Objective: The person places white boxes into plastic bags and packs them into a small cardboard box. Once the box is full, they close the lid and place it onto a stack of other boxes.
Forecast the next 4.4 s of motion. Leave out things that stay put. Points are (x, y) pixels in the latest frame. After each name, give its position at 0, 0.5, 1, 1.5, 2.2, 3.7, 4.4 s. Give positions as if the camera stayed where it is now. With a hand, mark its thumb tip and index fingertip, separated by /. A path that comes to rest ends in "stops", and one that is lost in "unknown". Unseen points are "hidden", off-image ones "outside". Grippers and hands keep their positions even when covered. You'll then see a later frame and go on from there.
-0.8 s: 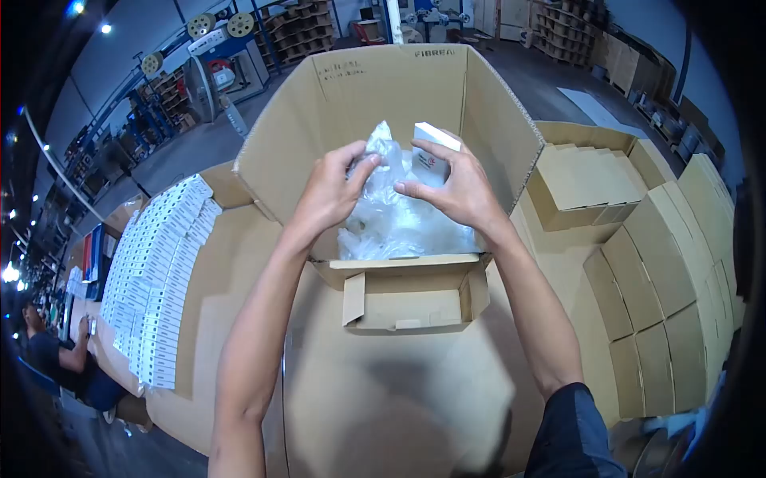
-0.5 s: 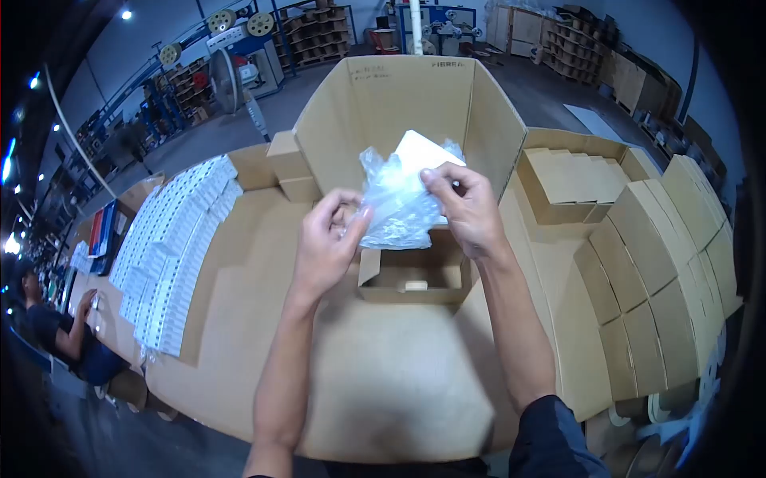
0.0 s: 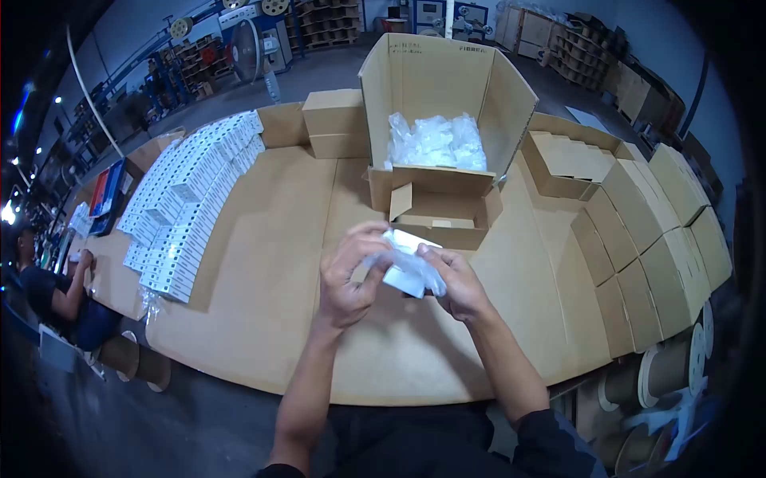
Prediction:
white square box with logo: (410, 261) (434, 251) (422, 289) (438, 293) (449, 284) (420, 258) (424, 253)
clear plastic bag: (405, 266) (392, 307) (381, 304) (405, 302) (408, 292) (414, 299) (402, 304)
left hand: (393, 258)/(387, 244) (362, 289)/(365, 289) (329, 271)/(314, 263) (404, 288)/(389, 286) (424, 308)/(399, 277) (423, 318)/(406, 291) (413, 320)/(398, 295)
right hand: (424, 245)/(408, 254) (448, 261)/(433, 256) (407, 310)/(410, 309) (419, 307)/(423, 309) (431, 305)/(435, 304) (438, 246)/(428, 259) (442, 255)/(453, 250)

